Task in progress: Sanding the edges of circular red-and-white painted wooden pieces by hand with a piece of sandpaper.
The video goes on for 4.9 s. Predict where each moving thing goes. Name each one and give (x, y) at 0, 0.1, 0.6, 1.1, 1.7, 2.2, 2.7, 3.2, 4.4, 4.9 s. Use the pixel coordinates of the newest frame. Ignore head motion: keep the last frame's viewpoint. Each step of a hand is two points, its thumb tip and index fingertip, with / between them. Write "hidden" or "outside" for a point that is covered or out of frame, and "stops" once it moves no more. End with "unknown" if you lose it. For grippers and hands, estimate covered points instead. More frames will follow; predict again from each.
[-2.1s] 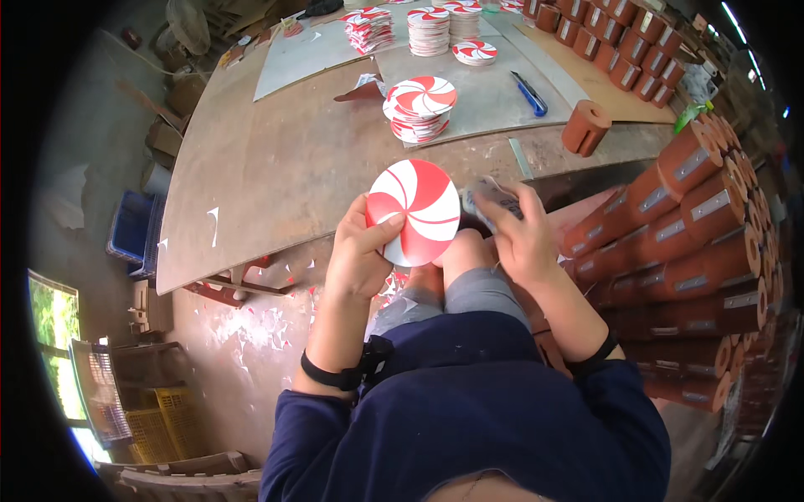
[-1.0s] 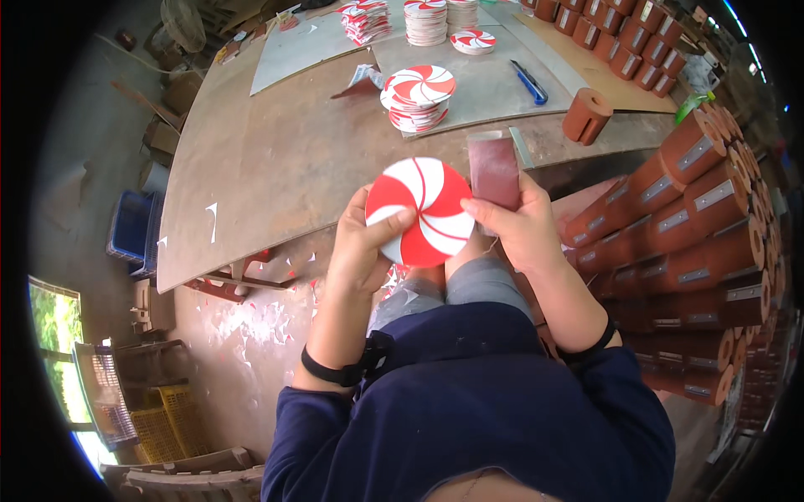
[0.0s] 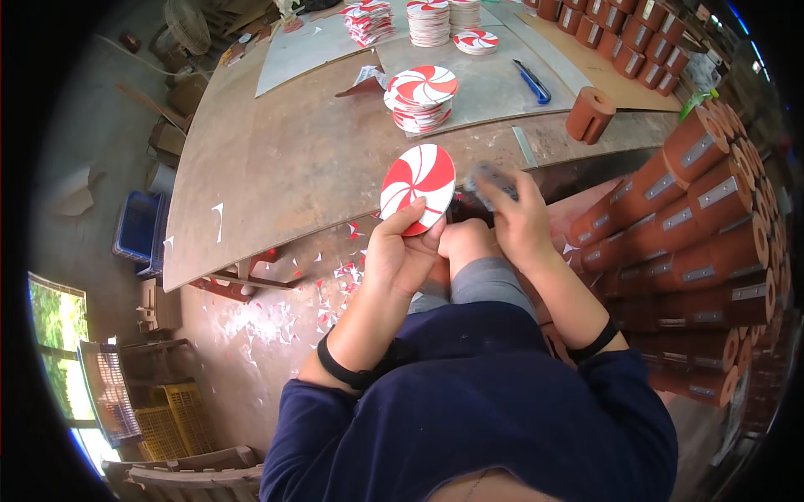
red-and-white swirl disc: (417, 188) (421, 188) (421, 191) (417, 189) (410, 186) (413, 184) (405, 185) (409, 187) (414, 219) (422, 235)
folded piece of sandpaper: (491, 186) (505, 173) (479, 184) (500, 170) (477, 186) (442, 215) (478, 197) (485, 203) (496, 189) (485, 242)
left hand: (418, 198)/(425, 184) (417, 198)/(425, 184) (420, 202)/(427, 184) (414, 198)/(423, 182) (409, 192)/(417, 177) (410, 190)/(425, 174) (407, 190)/(411, 175) (409, 201)/(417, 180) (406, 242)/(422, 198) (410, 261)/(426, 209)
right hand: (497, 203)/(476, 174) (502, 201)/(486, 170) (487, 203)/(472, 169) (496, 196)/(483, 168) (482, 205)/(460, 182) (450, 227)/(439, 204) (471, 216)/(462, 191) (473, 224)/(474, 187) (480, 227)/(478, 186) (474, 255)/(469, 222)

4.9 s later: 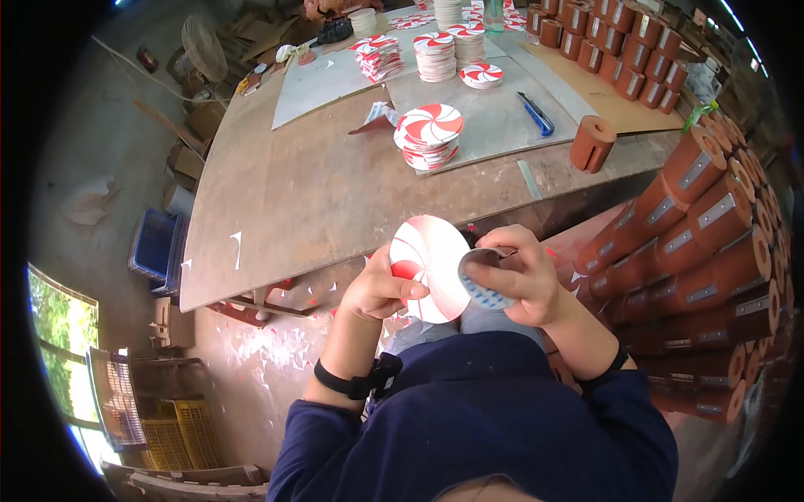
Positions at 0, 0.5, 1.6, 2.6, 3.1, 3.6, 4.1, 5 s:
red-and-white swirl disc: (430, 269) (432, 290) (410, 232) (417, 252) (417, 256) (418, 268) (408, 270) (403, 277)
folded piece of sandpaper: (487, 276) (504, 227) (469, 223) (483, 227) (483, 218) (464, 240) (473, 258) (480, 264)
left hand: (419, 293)/(434, 244) (418, 311)/(440, 256) (403, 234)/(407, 214) (413, 239)/(417, 217) (411, 246)/(412, 222) (413, 260)/(410, 227) (406, 258)/(405, 229) (398, 271)/(400, 235)
right hand: (478, 287)/(472, 258) (487, 263)/(482, 233) (458, 249)/(454, 226) (475, 262)/(463, 235) (474, 260)/(464, 228) (459, 273)/(444, 248) (468, 285)/(456, 261) (476, 289)/(459, 266)

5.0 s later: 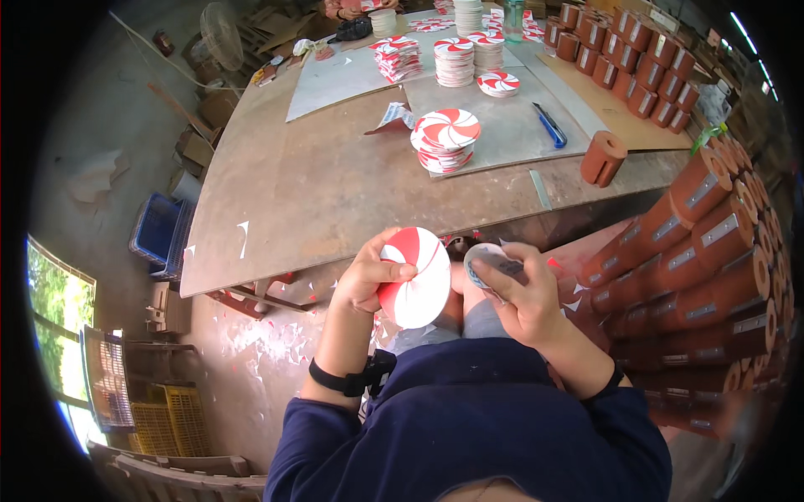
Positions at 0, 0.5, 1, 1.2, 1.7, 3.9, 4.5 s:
red-and-white swirl disc: (415, 277) (414, 290) (419, 296) (417, 300) (419, 302) (438, 275) (426, 263)
folded piece of sandpaper: (492, 269) (471, 285) (465, 306) (489, 255) (479, 299) (506, 230) (507, 237)
left hand: (411, 271)/(414, 236) (407, 290)/(414, 252) (414, 301)/(422, 263) (413, 303)/(423, 268) (417, 306)/(426, 268) (431, 271)/(440, 252) (421, 263)/(424, 238)
right hand: (487, 293)/(473, 269) (472, 294)/(454, 276) (467, 310)/(441, 297) (485, 290)/(466, 266) (484, 305)/(458, 288) (511, 241)/(481, 232) (523, 254)/(492, 242)

